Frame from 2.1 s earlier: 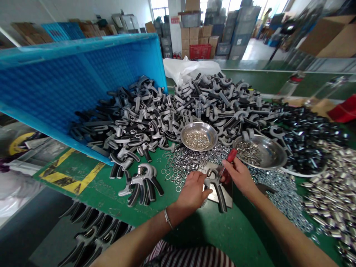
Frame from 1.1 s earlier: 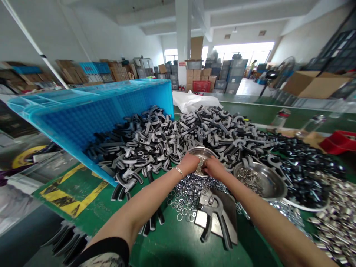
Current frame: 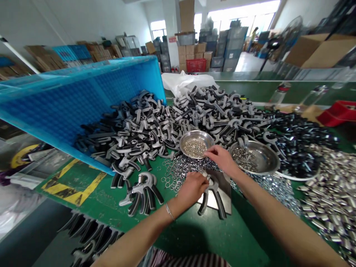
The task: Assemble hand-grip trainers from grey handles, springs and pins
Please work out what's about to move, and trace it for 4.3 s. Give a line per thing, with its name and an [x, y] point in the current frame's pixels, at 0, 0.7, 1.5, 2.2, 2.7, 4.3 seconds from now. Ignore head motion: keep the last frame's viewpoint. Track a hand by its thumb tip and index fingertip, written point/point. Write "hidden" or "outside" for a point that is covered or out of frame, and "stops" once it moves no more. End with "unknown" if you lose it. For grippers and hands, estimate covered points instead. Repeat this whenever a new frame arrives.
wooden-handled claw hammer: [272, 210] [272, 210] [272, 210] [278, 219] [230, 200] [238, 185]
left hand: [208, 185]/[208, 186] [202, 196]/[211, 188] [191, 150]/[192, 152] [197, 154]/[198, 152] [193, 176]/[191, 176] [203, 188]/[203, 185]
right hand: [206, 153]/[206, 155] [211, 188]/[211, 188] [226, 204]/[216, 191] [271, 226]/[268, 220] [230, 203]/[232, 212] [235, 182]/[236, 189]

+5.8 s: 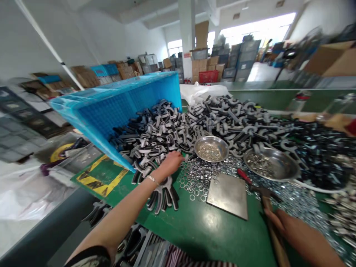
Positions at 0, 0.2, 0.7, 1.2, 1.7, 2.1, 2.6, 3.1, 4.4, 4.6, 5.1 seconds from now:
grey and black straight handle: hidden hidden [179, 147] [256, 203] [257, 206] [227, 203] [221, 208] [219, 200] [215, 187] stops
silver steel spring: hidden hidden hidden [335, 213] [297, 210] [249, 214] [240, 204] [237, 202] [222, 193] stops
left hand: [179, 163]/[182, 164] [183, 158]/[185, 161] [188, 152]/[189, 149] [255, 198]/[255, 199] [252, 200]/[255, 200] [244, 208]/[241, 205] [232, 215]/[230, 205] [219, 205]/[220, 193] [219, 183]/[219, 183] [218, 183]/[218, 185] [220, 182]/[218, 188]

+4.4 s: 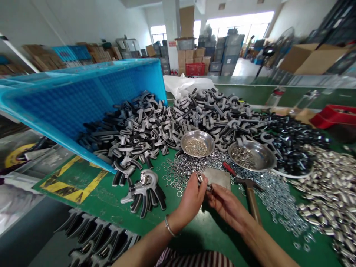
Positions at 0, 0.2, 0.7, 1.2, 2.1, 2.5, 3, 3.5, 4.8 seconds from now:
grey and black straight handle: [202, 183] [201, 185] [201, 184] [222, 190] [213, 189] [212, 186] [207, 191] [203, 195] [206, 198]
silver steel spring: [209, 188] [208, 188] [208, 188] [230, 194] [223, 196] [221, 194] [212, 202] stops
black adjusting screw knob: hidden hidden hidden [291, 157] [233, 198] [225, 197] [218, 204] [216, 206] [214, 207]
left hand: [205, 179]/[206, 178] [205, 179]/[205, 180] [207, 177]/[205, 183] [231, 183]/[227, 190] [219, 184]/[219, 190] [218, 186]/[214, 189] [212, 190]/[210, 194] [208, 193]/[206, 197] [210, 194]/[210, 196]
right hand: [211, 185]/[207, 188] [211, 190]/[210, 190] [228, 195]/[223, 183] [289, 161]/[293, 160] [233, 203]/[231, 199] [228, 196]/[224, 202] [217, 206]/[217, 211] [215, 209]/[216, 214] [214, 202]/[210, 219]

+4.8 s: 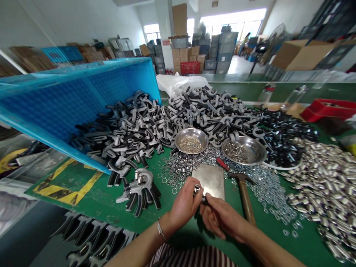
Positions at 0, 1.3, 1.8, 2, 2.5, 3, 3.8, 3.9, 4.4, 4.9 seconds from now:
wooden-handled claw hammer: [248, 207] [248, 211] [250, 214] [253, 213] [250, 201] [251, 189] [237, 181] [236, 180] [229, 177] [229, 177]
grey and black straight handle: [198, 193] [208, 178] [208, 178] [208, 178] [207, 178] [207, 177] [201, 180] stops
silver steel spring: [204, 199] hidden hidden hidden [213, 172] [213, 172] [211, 176] [211, 176] [211, 176] [220, 178]
right hand: [206, 196]/[202, 213] [251, 218]/[250, 210] [245, 202]/[242, 201] [246, 201]/[246, 208] [244, 197]/[243, 199] [248, 195]/[240, 176] [215, 174]/[209, 172] [214, 175]/[211, 175] [214, 176]/[214, 178] [225, 176]/[225, 175]

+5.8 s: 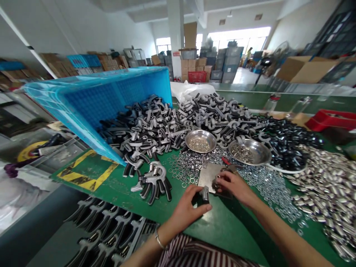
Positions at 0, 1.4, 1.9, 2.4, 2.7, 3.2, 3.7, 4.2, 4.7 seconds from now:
grey and black straight handle: [202, 194] hidden hidden [233, 215] [220, 214] [222, 219] [224, 219] [212, 185] [212, 184]
grey and black hooked handle: hidden hidden hidden [204, 174] [205, 200] [212, 195] [218, 210] [219, 172] [218, 173]
silver steel spring: [216, 182] hidden hidden [242, 197] [224, 186] [227, 191] [234, 208] hidden hidden
left hand: [211, 208]/[206, 191] [234, 142]/[233, 143] [233, 124]/[232, 129] [212, 178]/[211, 176] [213, 182]/[214, 191] [221, 188]/[220, 195] [231, 225]/[216, 202] [223, 171]/[215, 168] [240, 153]/[241, 155]

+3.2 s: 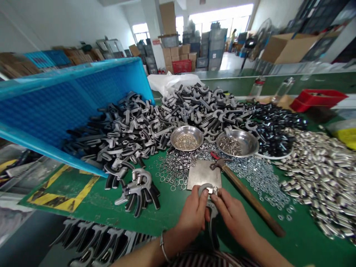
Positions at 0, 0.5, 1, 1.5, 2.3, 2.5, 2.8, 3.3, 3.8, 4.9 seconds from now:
wooden-handled claw hammer: [248, 195] [248, 195] [248, 195] [248, 195] [248, 195] [248, 195] [248, 195] [248, 192] [245, 184] [242, 185]
grey and black straight handle: [213, 219] [216, 218] [203, 182] [203, 181] [204, 181] [204, 182] [205, 183] [205, 181] [203, 181] [209, 178]
grey and black hooked handle: [202, 194] [210, 209] [209, 167] [209, 169] [202, 167] [202, 169] [203, 170] [206, 166] [205, 165] [205, 172]
silver steel spring: [215, 191] [223, 208] hidden hidden hidden hidden hidden hidden hidden hidden
left hand: [207, 190]/[208, 195] [220, 228]/[206, 203] [211, 168]/[204, 165] [229, 145]/[230, 147] [198, 159]/[200, 159] [191, 166]/[189, 166] [194, 166]/[194, 169] [202, 168]/[200, 170] [204, 167]/[202, 169] [205, 180]/[197, 159]
right hand: [213, 195]/[214, 202] [214, 212]/[208, 203] [234, 148]/[233, 151] [234, 147]/[232, 146] [212, 161]/[214, 165] [211, 162]/[212, 165] [211, 163]/[213, 165] [225, 172]/[231, 170] [225, 171]/[226, 174] [216, 174]/[217, 177]

